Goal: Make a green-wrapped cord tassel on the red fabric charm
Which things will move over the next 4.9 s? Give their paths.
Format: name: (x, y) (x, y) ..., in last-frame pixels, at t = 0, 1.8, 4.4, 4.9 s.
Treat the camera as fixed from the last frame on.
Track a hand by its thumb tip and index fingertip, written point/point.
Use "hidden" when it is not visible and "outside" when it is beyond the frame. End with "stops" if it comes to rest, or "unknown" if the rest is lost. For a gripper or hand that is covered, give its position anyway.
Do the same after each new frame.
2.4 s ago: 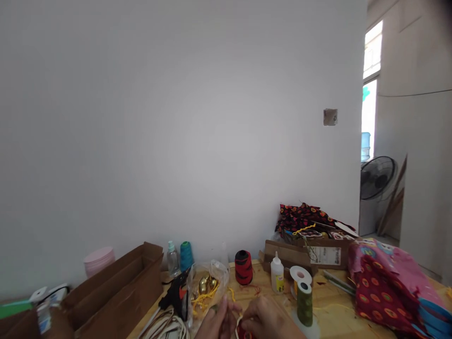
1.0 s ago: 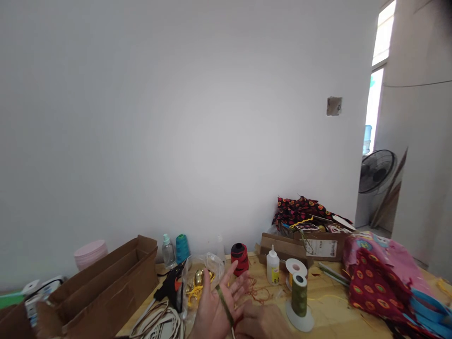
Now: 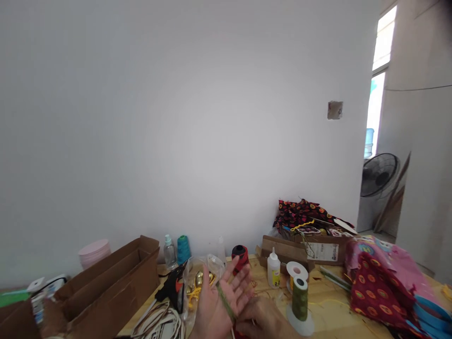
green thread bundle: (226, 302) (223, 308) (215, 316) (236, 335)
left hand: (209, 267)/(239, 259) (222, 271)/(243, 266) (206, 273)/(227, 259) (226, 283)/(261, 292)

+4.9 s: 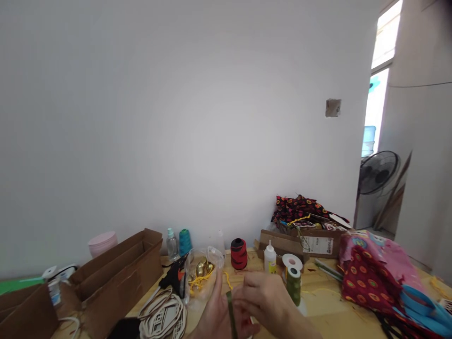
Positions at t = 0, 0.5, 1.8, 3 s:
green thread bundle: (232, 314) (227, 309) (224, 308) (250, 273)
left hand: (224, 269)/(256, 278) (213, 263)/(250, 263) (209, 264)/(246, 260) (241, 244)/(249, 231)
right hand: (237, 298)/(235, 309) (236, 304)/(238, 324) (242, 317)/(236, 322) (287, 263)/(288, 269)

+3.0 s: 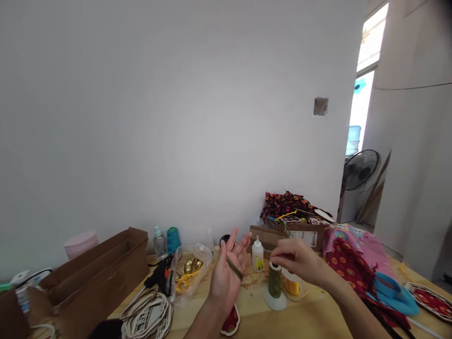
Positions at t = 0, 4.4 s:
green thread bundle: (234, 268) (212, 308)
left hand: (227, 240)/(236, 228) (213, 268)/(233, 290)
right hand: (271, 257)/(272, 263) (216, 286)/(218, 292)

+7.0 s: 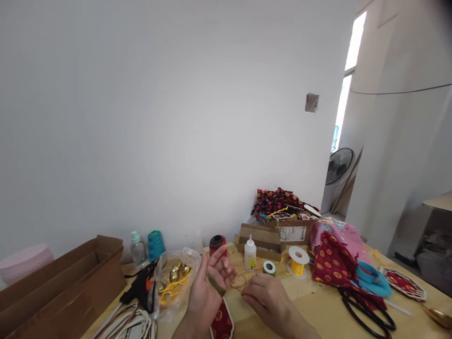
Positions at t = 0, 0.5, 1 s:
green thread bundle: (215, 283) (220, 310) (200, 294)
left hand: (212, 252)/(225, 247) (225, 275)/(234, 319) (185, 249)/(188, 230)
right hand: (244, 293)/(243, 299) (255, 266)/(252, 270) (245, 269)/(247, 281)

